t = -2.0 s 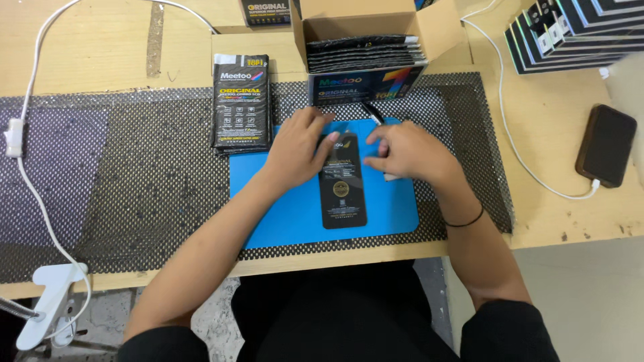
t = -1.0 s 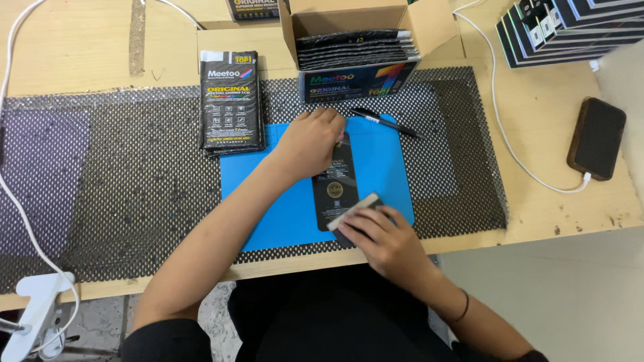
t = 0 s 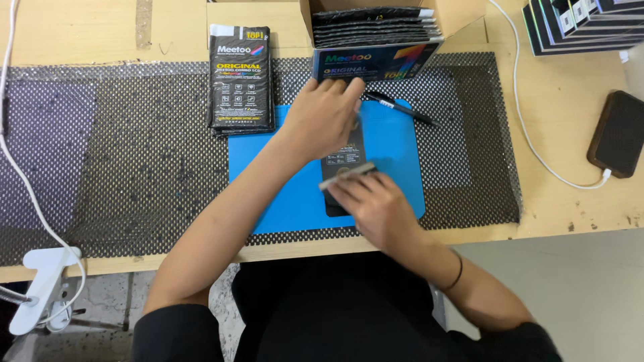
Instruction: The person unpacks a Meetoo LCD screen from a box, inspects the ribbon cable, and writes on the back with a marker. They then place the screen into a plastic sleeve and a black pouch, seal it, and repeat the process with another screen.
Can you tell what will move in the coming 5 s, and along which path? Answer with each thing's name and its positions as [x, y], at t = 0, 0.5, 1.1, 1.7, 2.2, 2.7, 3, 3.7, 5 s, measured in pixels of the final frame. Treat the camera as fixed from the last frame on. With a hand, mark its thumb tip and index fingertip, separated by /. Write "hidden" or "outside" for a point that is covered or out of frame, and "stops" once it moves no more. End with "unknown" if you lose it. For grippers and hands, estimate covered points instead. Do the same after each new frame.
LCD screen with ribbon cable: [343, 161] [343, 161] [343, 161] [343, 161] [343, 161] [346, 167] [339, 161] [331, 120] [405, 49]
black squeegee with white edge: [348, 179] [347, 187] [346, 198] [346, 206] [399, 150] [414, 151] [423, 151] stops
left hand: [350, 110]/[354, 97] [329, 111]/[329, 106] [327, 124]/[328, 110] [328, 126]/[326, 112] [337, 125]/[326, 112] [346, 129]/[336, 115] [347, 113]/[323, 102] [297, 75]/[301, 50] [379, 154]/[390, 151]
right hand: [352, 203]/[332, 188] [333, 129]/[334, 129] [343, 190]/[335, 188] [339, 196]/[330, 198] [392, 146]/[387, 132] [357, 141]/[365, 142] [358, 127]/[348, 132] [340, 165]/[330, 165] [404, 98]/[395, 108]

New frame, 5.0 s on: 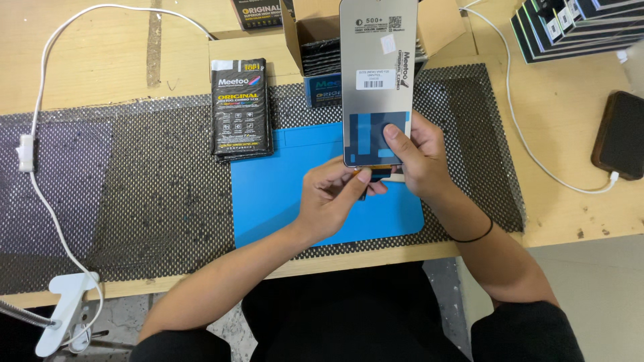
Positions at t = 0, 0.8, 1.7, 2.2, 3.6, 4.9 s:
LCD screen with ribbon cable: [377, 78] [373, 81] [441, 54] [445, 45] [404, 62] [375, 121]
left hand: [367, 174]/[378, 170] [369, 170]/[372, 164] [383, 187]/[383, 156] [394, 215]/[403, 209] [304, 170]/[318, 136] [306, 129]/[325, 120]
right hand: [386, 120]/[379, 130] [378, 132]/[372, 144] [449, 82]/[436, 93] [449, 75]/[438, 73] [408, 89]/[404, 103] [397, 121]/[408, 103]

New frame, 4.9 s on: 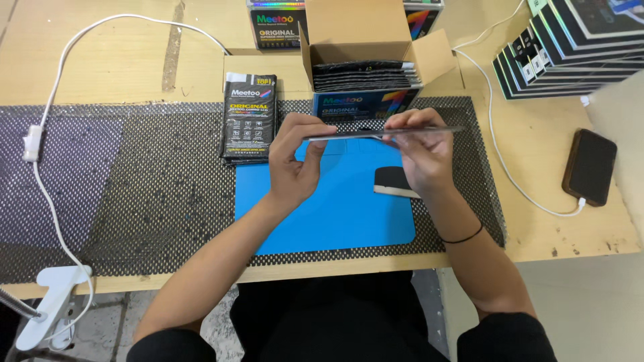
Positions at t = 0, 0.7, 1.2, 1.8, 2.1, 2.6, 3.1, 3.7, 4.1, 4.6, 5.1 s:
LCD screen with ribbon cable: [380, 134] [396, 149] [362, 169] [357, 156] [355, 140] [372, 148] [364, 130] [358, 156] [341, 176] [359, 154] [343, 120]
left hand: [322, 135]/[338, 129] [344, 147]/[348, 141] [340, 154]/[366, 154] [346, 159]/[354, 162] [341, 141]/[336, 136] [324, 135]/[322, 142] [317, 126]/[313, 113] [338, 137]/[324, 120] [341, 159]/[324, 133] [352, 154]/[343, 143] [302, 108]/[299, 107]
right hand: [397, 137]/[407, 123] [422, 164]/[434, 148] [369, 161]/[366, 167] [370, 155]/[362, 160] [370, 147]/[374, 136] [397, 142]/[429, 151] [406, 114]/[415, 121] [375, 172]/[402, 168] [355, 199]/[366, 198] [379, 156]/[401, 159] [383, 136]/[380, 119]

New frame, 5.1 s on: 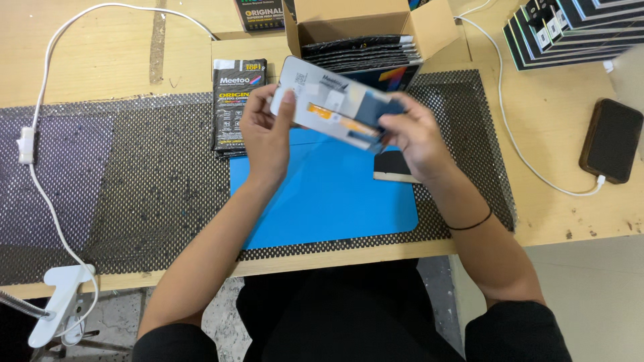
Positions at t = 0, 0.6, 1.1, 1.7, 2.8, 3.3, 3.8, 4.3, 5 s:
LCD screen with ribbon cable: [335, 105] [324, 174] [329, 163] [330, 184] stops
black marker pen: [377, 121] [378, 122] [376, 111] [356, 155] [344, 153] [341, 154] [334, 156] [330, 155] [360, 129]
left hand: [290, 94]/[287, 93] [315, 139]/[317, 129] [310, 130]/[296, 126] [316, 149]/[311, 130] [320, 160]/[316, 138] [319, 160]/[316, 138] [319, 159]/[317, 137] [317, 158]/[316, 137] [314, 196]/[304, 152]
right hand: [380, 119]/[376, 101] [374, 132]/[381, 126] [394, 126]/[393, 115] [333, 173]/[338, 164] [323, 163]/[338, 168] [325, 161]/[338, 166] [326, 161]/[338, 166] [327, 158]/[339, 165] [358, 143]/[365, 144]

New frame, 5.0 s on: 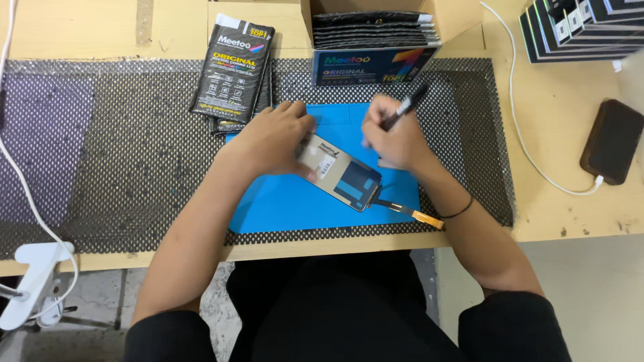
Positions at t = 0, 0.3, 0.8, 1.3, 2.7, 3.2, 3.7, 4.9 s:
LCD screen with ribbon cable: [333, 169] [332, 170] [336, 166] [371, 125] hidden hidden hidden hidden
black marker pen: [399, 112] [367, 121] [398, 132] stops
black Meetoo pouch: [232, 68] [232, 68] [232, 68] [237, 61] [354, 96] [364, 96] [426, 5] hidden
black Meetoo pouch: [257, 104] [257, 104] [257, 104] [257, 104] [257, 104] [257, 104] [257, 104] [243, 72]
left hand: [316, 181]/[307, 134] [307, 188]/[308, 130] [307, 186]/[315, 122] [271, 82]/[219, 42] [357, 123]/[337, 64] [344, 104]/[351, 80] [370, 11]/outside [289, 91]/[233, 44]
right hand: [366, 127]/[374, 129] [365, 126]/[375, 106] [339, 151]/[333, 146] [387, 110]/[392, 52] [392, 93]/[399, 60] [427, 82]/[427, 56] [411, 84]/[399, 78] [343, 135]/[338, 133]

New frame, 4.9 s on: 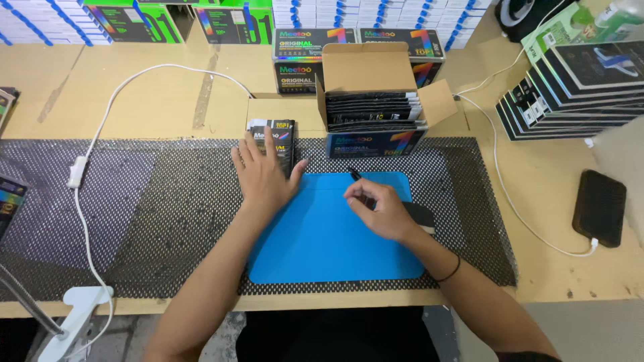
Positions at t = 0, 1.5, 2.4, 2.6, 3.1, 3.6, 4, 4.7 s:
black Meetoo pouch: [272, 151] [352, 188] [356, 195] [346, 183] [267, 156] stops
LCD screen with ribbon cable: hidden hidden hidden [410, 150] [406, 183] [367, 215] [363, 208] [357, 161]
left hand: [306, 164]/[265, 131] [334, 216]/[350, 190] [343, 220]/[359, 198] [334, 214]/[345, 184] [287, 169]/[259, 158] [307, 169]/[306, 162] [350, 204]/[345, 217] [361, 220]/[359, 211]
right hand: [350, 199]/[346, 197] [386, 172]/[380, 162] [380, 184]/[377, 189] [450, 123]/[435, 127] [427, 140]/[415, 152] [361, 170]/[359, 184] [367, 169]/[362, 180] [363, 179]/[359, 192]

